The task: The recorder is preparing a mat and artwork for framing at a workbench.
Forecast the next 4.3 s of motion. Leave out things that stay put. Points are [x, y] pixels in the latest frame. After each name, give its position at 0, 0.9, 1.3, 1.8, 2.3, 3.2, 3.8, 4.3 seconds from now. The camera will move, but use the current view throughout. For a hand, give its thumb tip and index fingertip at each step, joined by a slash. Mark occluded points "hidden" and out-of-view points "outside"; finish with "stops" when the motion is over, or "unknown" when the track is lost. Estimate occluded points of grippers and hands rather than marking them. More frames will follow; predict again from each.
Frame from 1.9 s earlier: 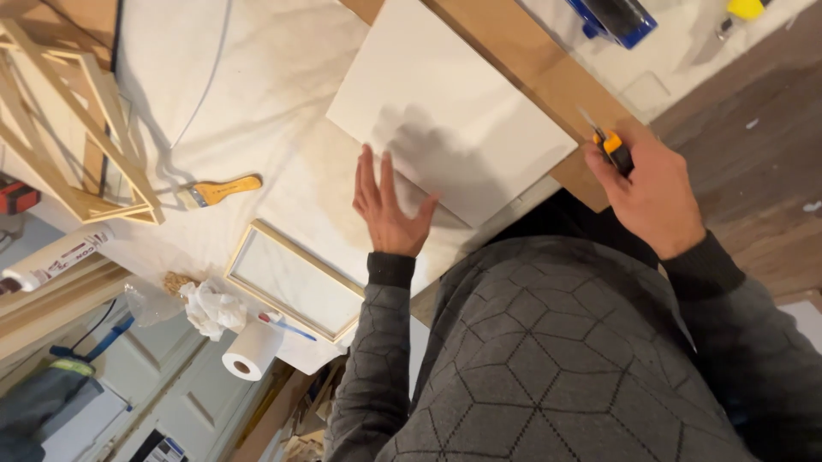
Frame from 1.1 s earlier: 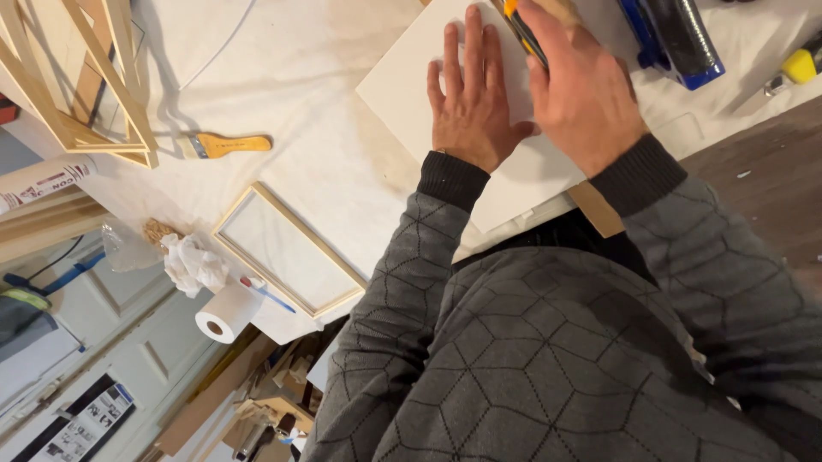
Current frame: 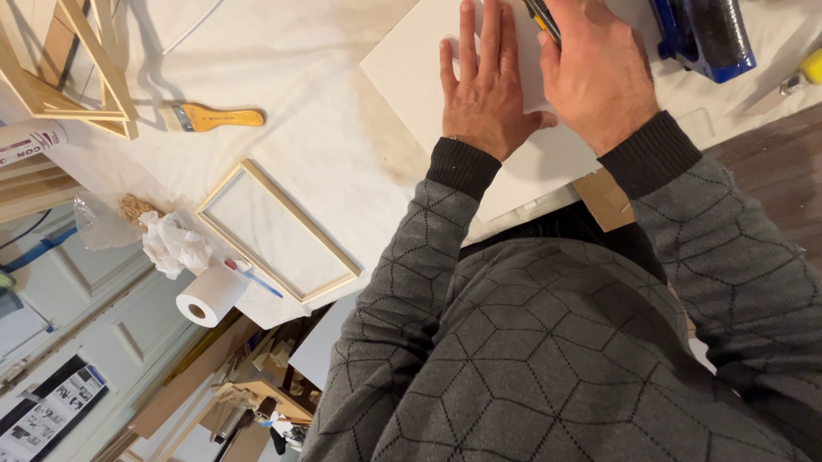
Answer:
orange and black utility knife: [541, 15] [550, 21] [553, 24] [557, 38] [566, 59] [590, 101] [606, 128] [618, 154]
left hand: [560, 123]/[499, 10] [563, 123]/[501, 16] [564, 123]/[502, 15] [562, 123]/[500, 19] [560, 121]/[498, 21] [561, 120]/[498, 26] stops
right hand: [546, 41]/outside [553, 36]/[558, 19] [554, 36]/[560, 28] [562, 52]/[565, 32] [569, 79]/[567, 42] [600, 128]/[595, 82] [619, 161]/[612, 116] [636, 189]/[627, 144]

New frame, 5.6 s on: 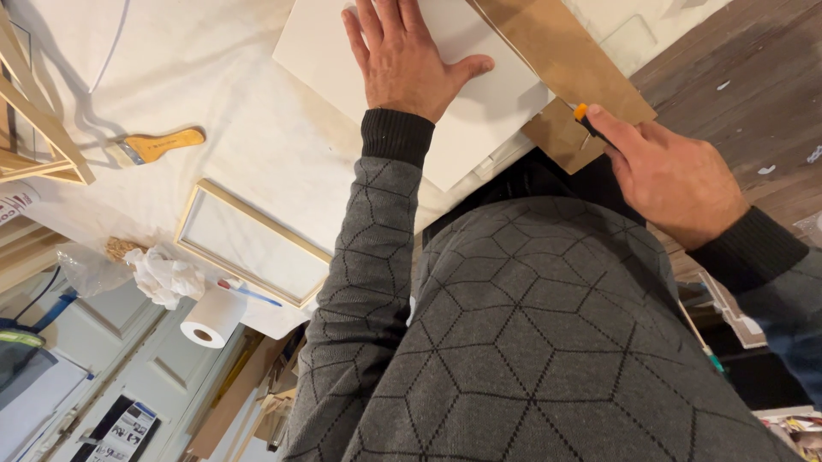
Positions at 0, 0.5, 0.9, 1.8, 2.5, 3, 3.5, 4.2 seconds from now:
orange and black utility knife: [588, 121] [594, 129] [596, 134] [690, 81] [744, 123] [769, 245] [560, 129] [500, 19]
white mat board: [414, 59] [414, 59] [414, 59] [414, 59] [414, 59] [429, 69] [430, 75] [432, 85]
left hand: [491, 60]/outside [490, 60]/outside [491, 61]/outside [496, 56]/outside [497, 54]/outside [406, 9]/outside unknown
right hand: [613, 154]/[597, 109] [617, 164]/[605, 121] [617, 171]/[608, 124] [615, 105]/[643, 92] [675, 122]/[706, 131] [728, 261]/[752, 254] [528, 145]/[551, 134] [496, 43]/[518, 40]

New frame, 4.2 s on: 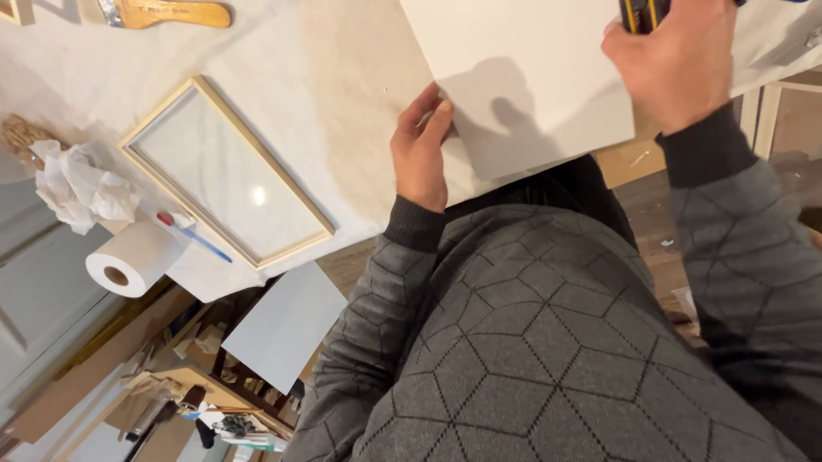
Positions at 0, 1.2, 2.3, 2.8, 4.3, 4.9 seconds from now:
orange and black utility knife: [643, 13] [567, 142] [650, 36] [642, 44] [663, 42] [678, 47]
white mat board: [527, 62] [427, 43] [478, 20] [477, 21] [484, 9] outside
left hand: [444, 108]/[438, 89] outside [361, 35]/outside [367, 44]/outside [383, 24]/outside outside
right hand: [626, 36]/[652, 40] [510, 173]/[503, 144] [631, 50]/[654, 21] [625, 57]/[644, 17] [643, 56]/[661, 32] [658, 62]/[674, 41]

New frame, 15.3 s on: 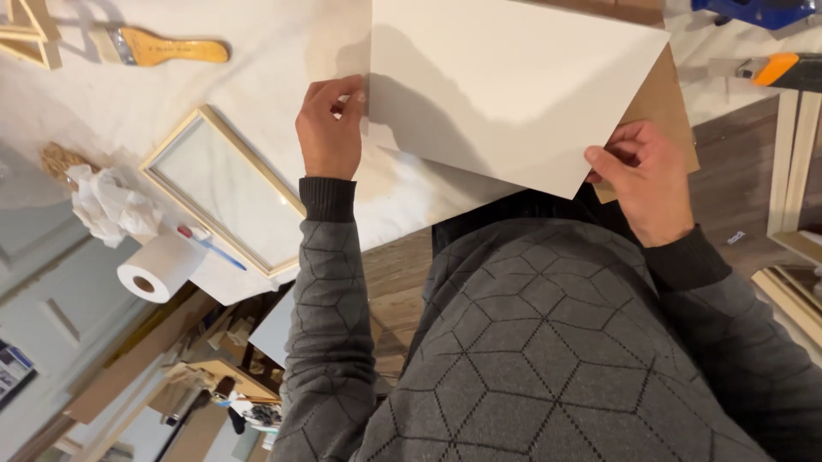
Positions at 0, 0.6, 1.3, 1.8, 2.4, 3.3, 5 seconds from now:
orange and black utility knife: [786, 72] [786, 72] [786, 72] [786, 72] [786, 72] [786, 72] [712, 120]
white mat board: [503, 90] [528, 154] [500, 93] [482, 54] [475, 33] [488, 6] [484, 19]
white-backed artwork print: [426, 78] [524, 118] hidden hidden hidden hidden hidden
left hand: [359, 94]/[360, 78] [395, 155]/[391, 102] unknown
right hand: [592, 152]/[606, 143] [637, 174]/[650, 162] [539, 169]/[543, 158] [583, 25]/[602, 40] [649, 188]/[680, 160] [600, 111]/[622, 75] [725, 115]/[744, 58]

